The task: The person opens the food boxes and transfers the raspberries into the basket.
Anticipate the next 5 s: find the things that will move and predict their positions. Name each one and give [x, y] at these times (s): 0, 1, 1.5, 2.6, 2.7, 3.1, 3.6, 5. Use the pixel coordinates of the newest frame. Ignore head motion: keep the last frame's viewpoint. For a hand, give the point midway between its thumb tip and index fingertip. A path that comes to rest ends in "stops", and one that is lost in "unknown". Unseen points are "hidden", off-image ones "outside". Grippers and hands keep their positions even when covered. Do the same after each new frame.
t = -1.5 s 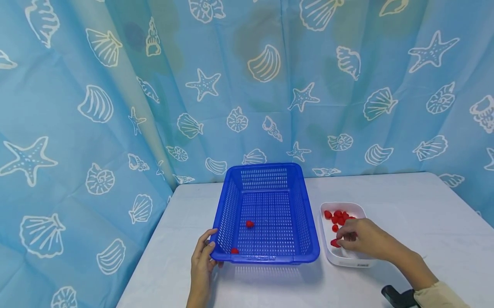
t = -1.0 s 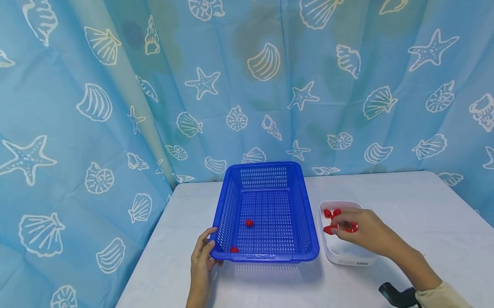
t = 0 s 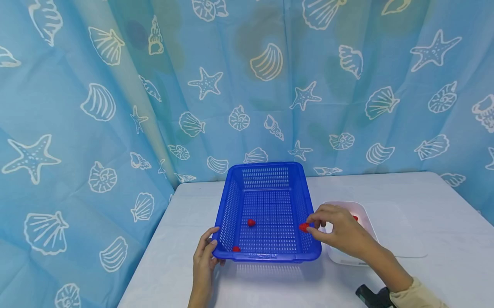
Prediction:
red raspberry: [303, 228] [254, 250] stops
red raspberry: hidden hidden hidden hidden hidden hidden [357, 232] [338, 227]
right hand: [310, 225] [331, 231] [350, 247] [338, 250] [340, 250] [354, 249] [353, 237] [341, 224]

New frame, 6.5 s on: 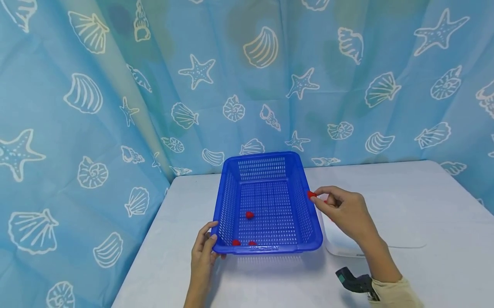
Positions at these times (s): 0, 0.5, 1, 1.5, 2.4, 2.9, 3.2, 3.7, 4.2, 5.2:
red raspberry: [312, 195] [303, 195] [297, 199] [297, 201] hidden hidden hidden hidden hidden hidden
right hand: [315, 196] [307, 197] [302, 200] [300, 202] [320, 197] [333, 199] [336, 204] [334, 215] stops

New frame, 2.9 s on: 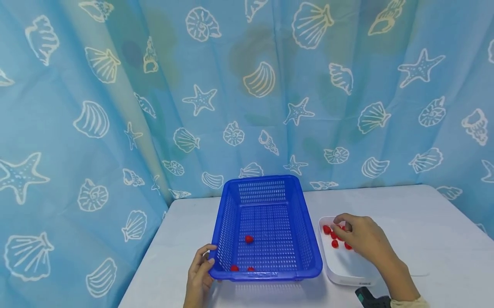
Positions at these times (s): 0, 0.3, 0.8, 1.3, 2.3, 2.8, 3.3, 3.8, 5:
red raspberry: [335, 244] [335, 244] [334, 244] [334, 244] [334, 244] [333, 234] [327, 230] [311, 230] hidden
right hand: [333, 224] [336, 229] [334, 240] [336, 242] [336, 241] [338, 226] [328, 222] [315, 228] [319, 227]

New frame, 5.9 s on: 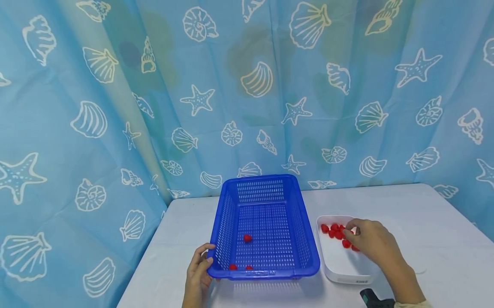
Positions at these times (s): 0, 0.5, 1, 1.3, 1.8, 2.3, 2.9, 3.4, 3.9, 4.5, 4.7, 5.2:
red raspberry: [355, 247] [355, 247] [355, 245] [354, 244] [353, 241] [347, 233] [341, 229] [332, 228] [328, 228] [318, 228] [317, 229] [313, 230]
right hand: [346, 231] [353, 241] [356, 245] [355, 245] [353, 242] [349, 233] [341, 226] [335, 225] [330, 224] [322, 226] [320, 226] [315, 228]

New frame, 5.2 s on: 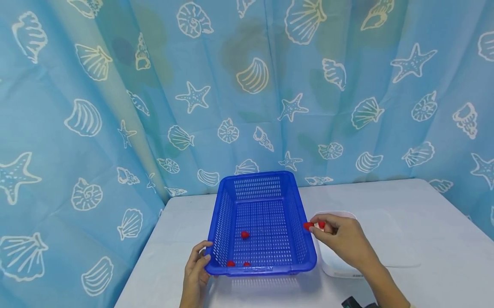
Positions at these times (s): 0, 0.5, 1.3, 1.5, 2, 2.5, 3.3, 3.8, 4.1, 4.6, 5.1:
red raspberry: [308, 226] [302, 229] [232, 255] stops
right hand: [312, 223] [306, 227] [319, 219] [326, 216] [340, 218] [344, 228] [343, 235] [340, 239] stops

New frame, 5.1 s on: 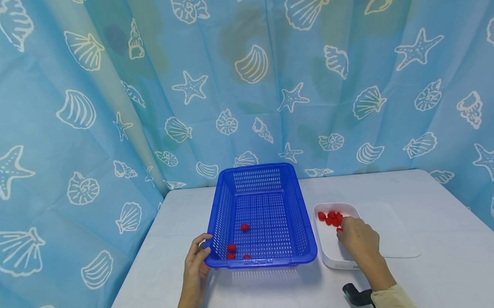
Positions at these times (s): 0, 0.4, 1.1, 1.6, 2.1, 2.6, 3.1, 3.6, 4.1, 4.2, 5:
red raspberry: [340, 230] [340, 229] [341, 225] [338, 219] [329, 213] [319, 213] [315, 212] [312, 213] [309, 215] [310, 215] [302, 219]
right hand: [342, 233] [343, 232] [340, 226] [337, 216] [331, 211] [321, 211] [317, 211] [315, 214] [312, 216] [311, 216] [304, 220]

